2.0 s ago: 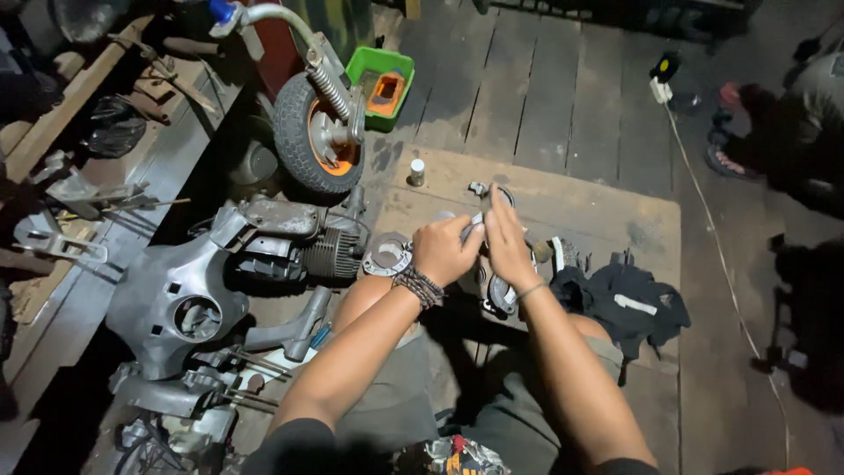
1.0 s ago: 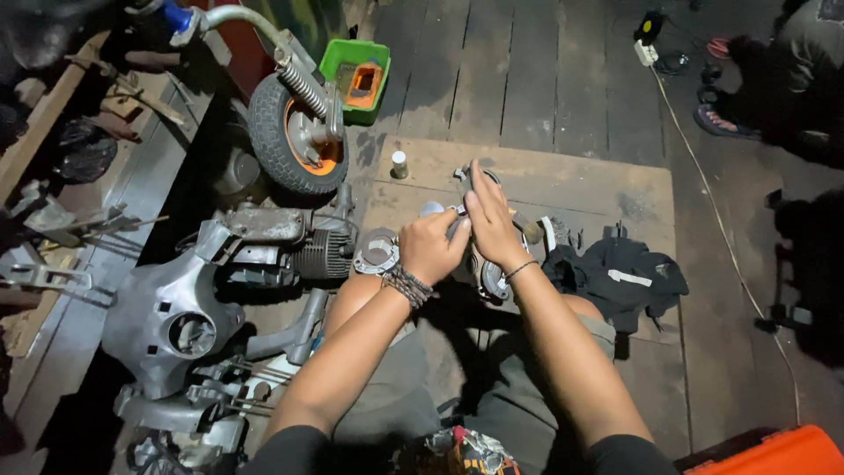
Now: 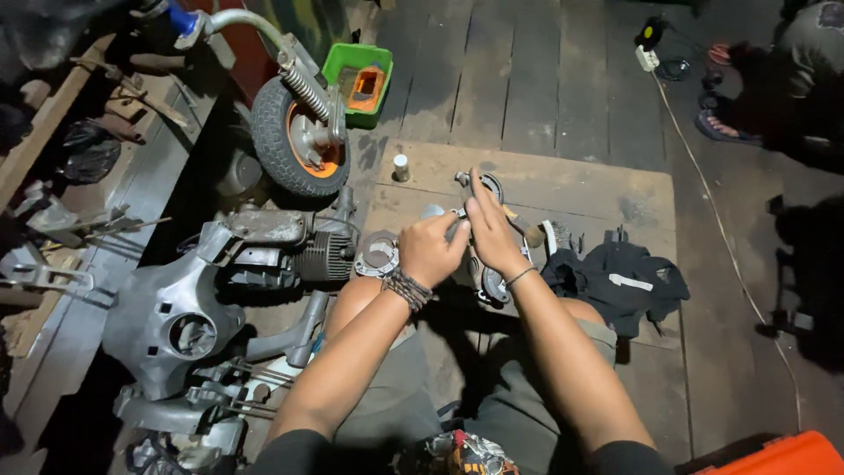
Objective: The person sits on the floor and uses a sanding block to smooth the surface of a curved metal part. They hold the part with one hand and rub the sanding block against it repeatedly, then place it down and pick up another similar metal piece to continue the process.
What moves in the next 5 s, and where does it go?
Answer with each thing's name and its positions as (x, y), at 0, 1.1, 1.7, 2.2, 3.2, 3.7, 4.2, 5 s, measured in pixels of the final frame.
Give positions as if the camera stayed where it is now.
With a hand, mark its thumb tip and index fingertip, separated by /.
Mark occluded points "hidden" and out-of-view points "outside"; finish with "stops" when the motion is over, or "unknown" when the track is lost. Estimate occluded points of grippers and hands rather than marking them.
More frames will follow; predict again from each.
left hand: (468, 224)/(458, 229) (464, 222)/(456, 226) (467, 227)/(454, 235) (453, 215)/(441, 227) (458, 222)/(447, 228) (468, 229)/(454, 238) (455, 216)/(444, 227) (469, 225)/(456, 234)

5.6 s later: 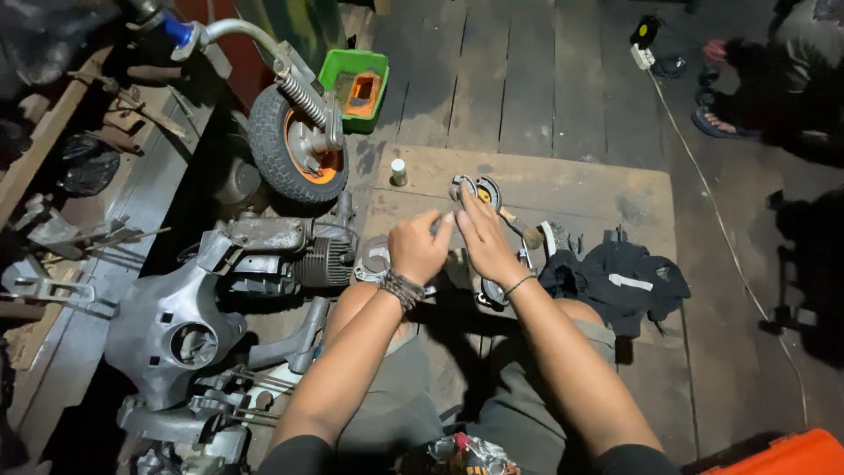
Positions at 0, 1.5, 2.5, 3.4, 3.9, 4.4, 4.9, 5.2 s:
curved metal brake shoe: (437, 224) (452, 231) (451, 229) (438, 224) (449, 228) (440, 225) (448, 229) (450, 229)
left hand: (452, 219)/(441, 229) (468, 230)/(458, 234) (464, 228)/(452, 236) (452, 218)/(443, 220) (464, 226)/(452, 234) (452, 221)/(442, 231) (462, 225)/(453, 234) (464, 226)/(456, 234)

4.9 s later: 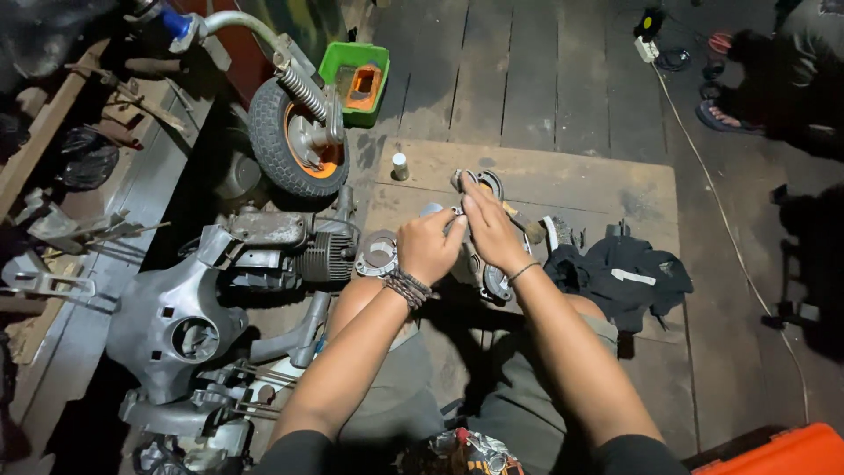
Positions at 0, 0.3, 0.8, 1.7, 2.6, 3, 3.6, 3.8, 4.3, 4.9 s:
curved metal brake shoe: (450, 223) (452, 223) (441, 217) (449, 220) (426, 194) (447, 205) (457, 217) (457, 218) (441, 206) (449, 201)
sanding block: (459, 186) (460, 184) (461, 190) (456, 189) (494, 206) (481, 215) (483, 205) (481, 205) (458, 199) (489, 195)
left hand: (464, 219)/(454, 228) (466, 220)/(458, 228) (454, 211)/(445, 224) (462, 217)/(454, 225) (423, 198)/(424, 194) (446, 217)/(446, 207) (467, 228)/(462, 225) (466, 227)/(465, 226) (447, 204)/(446, 220) (453, 208)/(456, 205)
right hand: (468, 200)/(461, 177) (468, 199)/(461, 174) (469, 205)/(462, 181) (470, 194)/(455, 176) (506, 183)/(493, 182) (491, 192)/(493, 174) (472, 202)/(477, 181) (463, 207)/(474, 194) (458, 233)/(447, 194) (495, 208)/(489, 181)

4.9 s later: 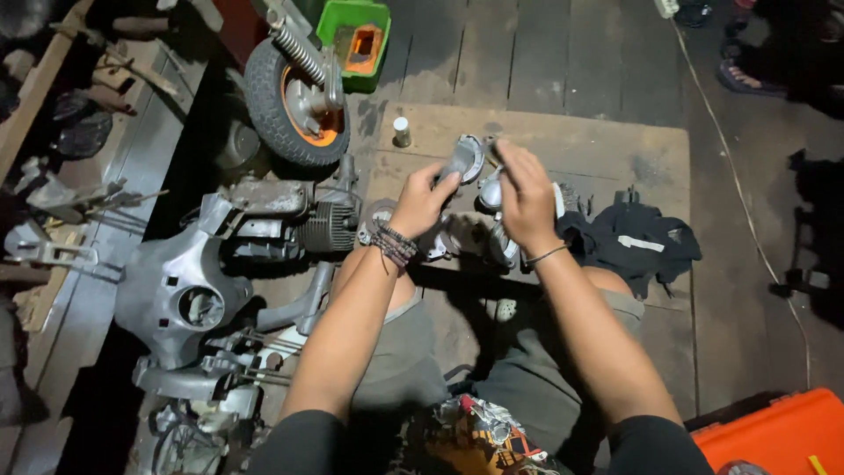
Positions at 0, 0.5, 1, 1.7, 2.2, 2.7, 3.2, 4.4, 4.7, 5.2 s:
curved metal brake shoe: (455, 166) (458, 185) (447, 191) (462, 189) stops
sanding block: (497, 160) (476, 173) (466, 188) (485, 178) (472, 184) (476, 181) stops
left hand: (460, 174)/(462, 171) (451, 178)/(452, 200) (432, 171)/(436, 206) (450, 178)/(443, 208) (444, 177)/(440, 207) (445, 182)/(448, 197) (448, 191)/(449, 193) (444, 187)/(455, 188) stops
right hand: (503, 173)/(497, 144) (484, 190)/(470, 161) (471, 208)/(455, 179) (487, 197)/(475, 164) (477, 206)/(460, 176) (480, 203)/(463, 173) (487, 198)/(472, 166) (479, 201)/(462, 171) (478, 202)/(460, 176) (486, 197)/(471, 168)

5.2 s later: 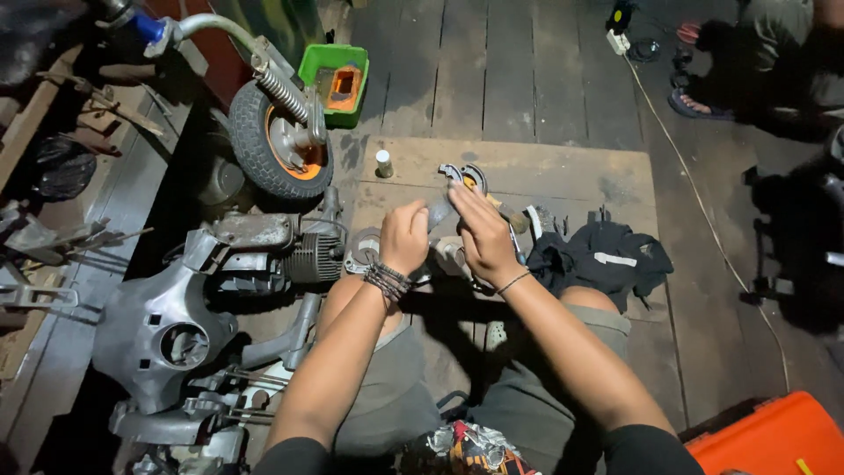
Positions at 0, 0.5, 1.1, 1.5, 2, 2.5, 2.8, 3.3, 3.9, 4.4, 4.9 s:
right hand: (465, 219)/(449, 192) (456, 227)/(435, 202) (453, 230)/(432, 205) (463, 221)/(444, 193) (451, 230)/(431, 206) (456, 221)/(441, 194) (456, 221)/(441, 195) (453, 226)/(435, 202) (449, 228)/(429, 207) (455, 218)/(440, 197) (453, 222)/(437, 199)

